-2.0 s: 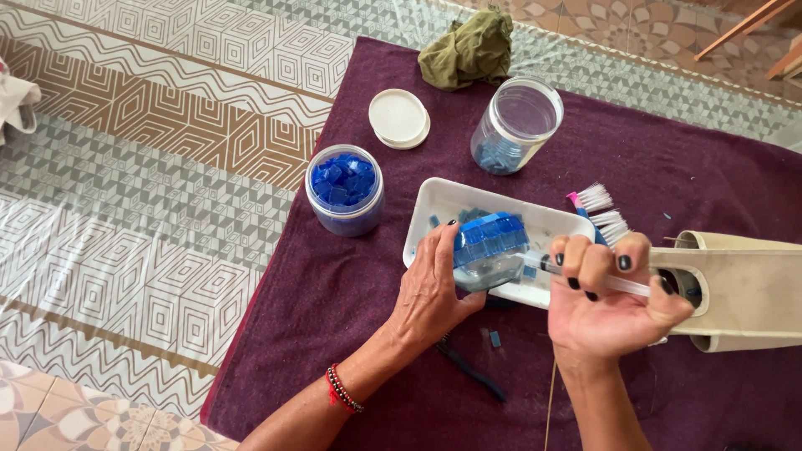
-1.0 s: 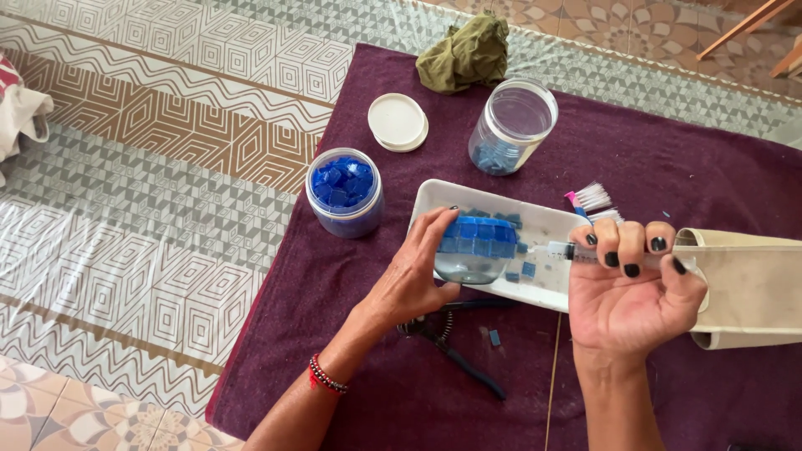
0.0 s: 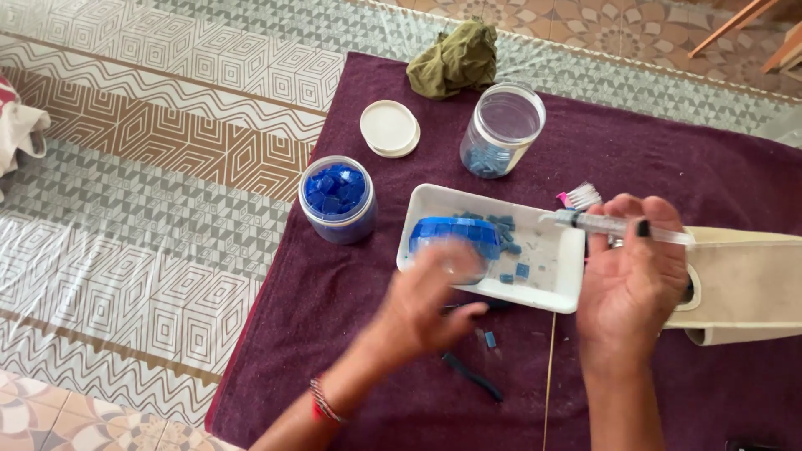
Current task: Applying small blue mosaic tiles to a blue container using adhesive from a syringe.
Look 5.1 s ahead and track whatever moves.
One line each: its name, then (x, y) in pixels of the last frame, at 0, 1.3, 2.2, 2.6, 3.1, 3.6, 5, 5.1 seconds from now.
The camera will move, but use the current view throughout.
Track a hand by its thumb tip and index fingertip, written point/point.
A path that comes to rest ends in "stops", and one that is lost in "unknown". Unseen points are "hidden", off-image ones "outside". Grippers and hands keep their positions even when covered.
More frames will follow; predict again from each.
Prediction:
clear plastic syringe: (612, 227) (676, 245) (673, 255) (715, 275) (713, 271) (674, 262) (621, 247) (620, 248)
white cloth rag: hidden (566, 264) (558, 253) (558, 308) (540, 298) (545, 286) (547, 312) (548, 313)
left hand: (484, 309)/(477, 267) (540, 211)/(536, 250) (558, 241)/(552, 248) (562, 258)/(543, 268) (556, 243)/(532, 253) (543, 224)/(544, 240) (550, 289)/(607, 221) (547, 286)/(606, 211)
right hand: (631, 227)/(654, 203) (732, 237)/(720, 209) (710, 251)/(726, 223) (775, 270)/(792, 232) (768, 268)/(786, 238) (708, 254)/(726, 227) (653, 225)/(631, 204) (651, 225)/(632, 205)

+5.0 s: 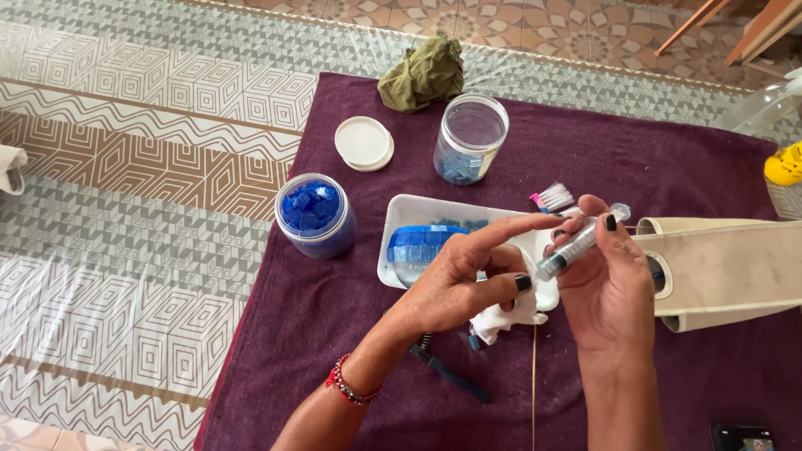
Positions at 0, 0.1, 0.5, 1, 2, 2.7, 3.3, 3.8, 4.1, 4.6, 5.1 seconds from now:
clear plastic syringe: (579, 243) (578, 244) (585, 243) (649, 234) (653, 254) (444, 345) (420, 318) (415, 316) (412, 319) (420, 313) (428, 309)
white cloth rag: (508, 311) (508, 311) (506, 304) (513, 293) (560, 308) (545, 300) stops
left hand: (512, 289)/(558, 219) (508, 286)/(555, 211) (506, 283)/(552, 205) (533, 273)/(549, 221) (535, 301)/(540, 278) (424, 287)/(394, 218) (426, 295)/(406, 230) (426, 294)/(408, 232) (422, 293)/(409, 233) (430, 292)/(405, 230) (428, 290)/(400, 229)
right hand: (605, 220)/(584, 202) (603, 220)/(585, 202) (615, 221)/(601, 201) (685, 222)/(683, 203) (703, 255)/(719, 230) (428, 403)/(419, 376) (400, 371)/(388, 361) (396, 376)/(381, 366) (393, 384)/(374, 369) (402, 372)/(384, 361) (410, 365)/(391, 356)

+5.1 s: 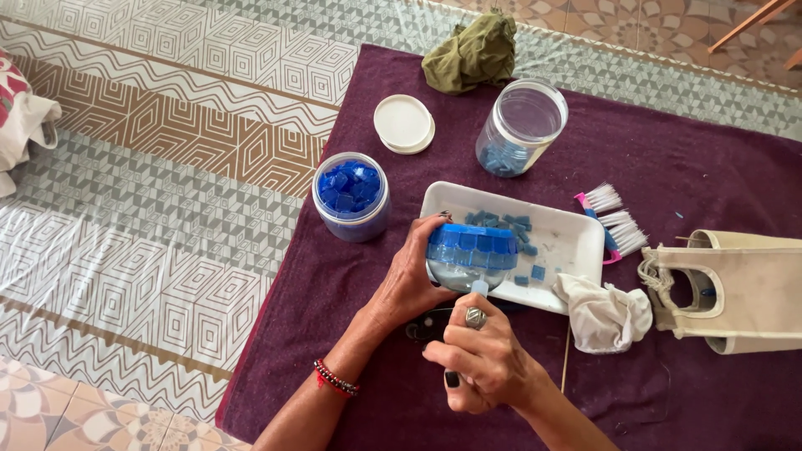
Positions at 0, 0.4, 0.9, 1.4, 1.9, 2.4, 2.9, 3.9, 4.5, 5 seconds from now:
clear plastic syringe: (475, 311) (476, 310) (486, 307) (491, 303) (495, 308) (662, 270) (626, 189) (597, 190) (576, 203) (562, 201)
right hand: (453, 367)/(432, 355) (453, 366)/(432, 354) (463, 357)/(440, 346) (466, 355)/(443, 342) (452, 367)/(443, 342) (676, 268)/(669, 244) (640, 216)/(638, 224) (588, 221)/(580, 190) (571, 222)/(570, 207) (561, 230)/(570, 189)

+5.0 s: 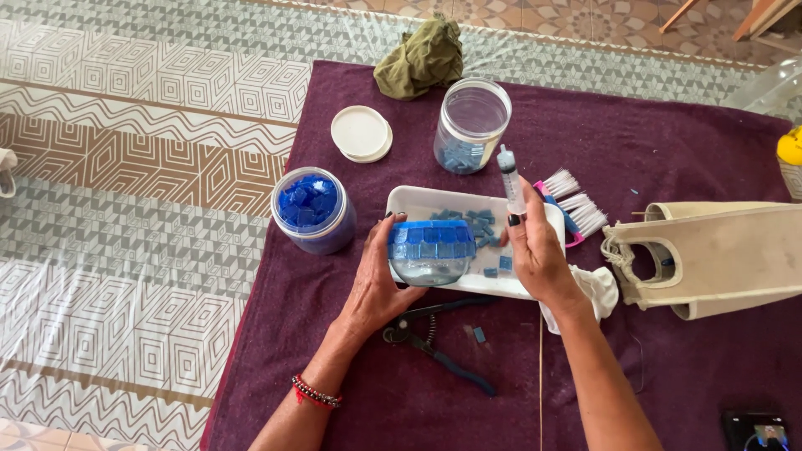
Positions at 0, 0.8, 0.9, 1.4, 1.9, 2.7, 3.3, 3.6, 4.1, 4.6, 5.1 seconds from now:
clear plastic syringe: (513, 190) (509, 193) (507, 192) (515, 192) (506, 201) (499, 229) (481, 225) stops
left hand: (429, 278)/(392, 214) (429, 279)/(392, 214) (429, 279)/(391, 213) (429, 278)/(390, 214) (429, 278)/(388, 212) (422, 275)/(361, 208) (420, 274)/(368, 207) (420, 273)/(362, 206) (430, 281)/(389, 222) (431, 280)/(379, 218) (432, 280)/(388, 220)
right hand: (514, 219)/(519, 178) (519, 218)/(519, 187) (521, 216)/(518, 197) (523, 211)/(533, 236) (533, 218)/(533, 214) (525, 243)/(521, 239) (485, 253)/(479, 249) (476, 258)/(472, 256) (471, 262)/(480, 258) (477, 263)/(485, 262) (489, 259)/(492, 253)

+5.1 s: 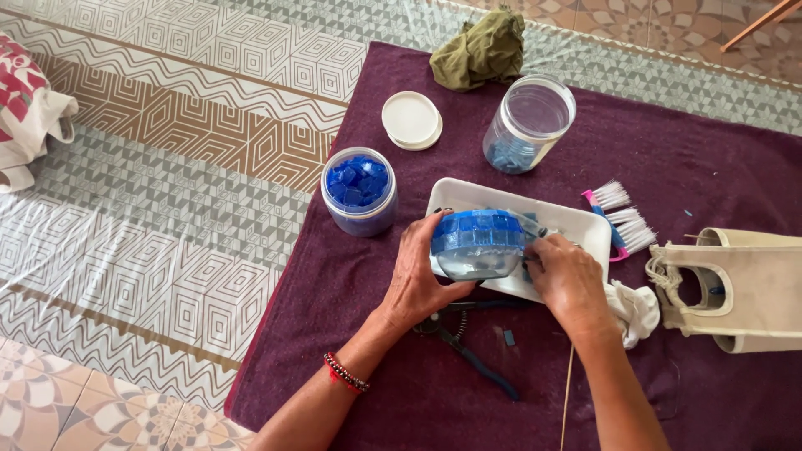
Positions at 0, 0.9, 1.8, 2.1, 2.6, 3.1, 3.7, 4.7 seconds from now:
small light blue mosaic tile: hidden hidden (544, 239) (493, 265) (489, 260) stops
right hand: (528, 263)/(532, 258) (529, 259)/(531, 255) (549, 247)/(547, 234) (498, 275)/(498, 263) (498, 269)/(496, 264) (490, 272)/(487, 263) (491, 262)/(487, 259) (490, 274)/(497, 270)

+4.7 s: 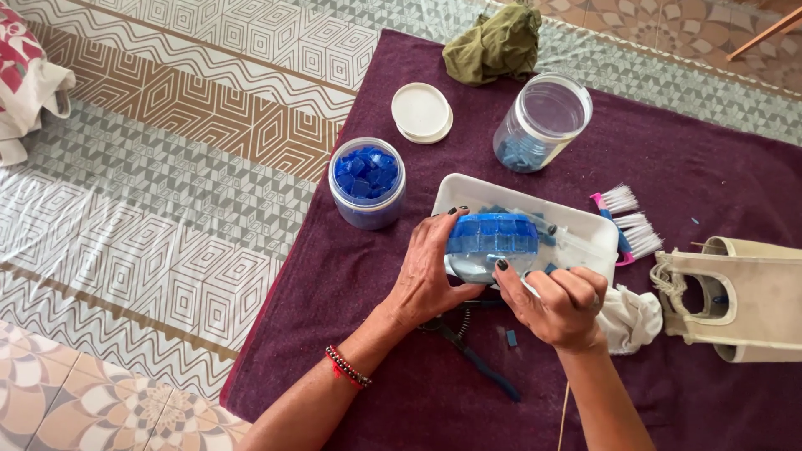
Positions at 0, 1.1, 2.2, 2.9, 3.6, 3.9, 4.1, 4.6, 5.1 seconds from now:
glass bowl with blue mosaic tiles: (491, 247) (494, 248) (496, 247) (497, 246) (499, 245) (489, 240) (488, 240) (479, 239) (477, 238)
left hand: (482, 280)/(456, 213) (483, 281)/(462, 212) (489, 279)/(466, 215) (489, 278)/(491, 234) (487, 277)/(476, 222) (477, 274)/(458, 205) (470, 276)/(453, 201) (462, 277)/(440, 195) (463, 275)/(436, 194)
right hand: (500, 275)/(508, 272) (502, 270)/(503, 261) (501, 297)/(509, 266) (506, 279)/(505, 261) (558, 262)/(546, 254) (582, 236)/(574, 229) (549, 249)/(544, 244) (540, 250)/(521, 234) (561, 254)/(546, 245)

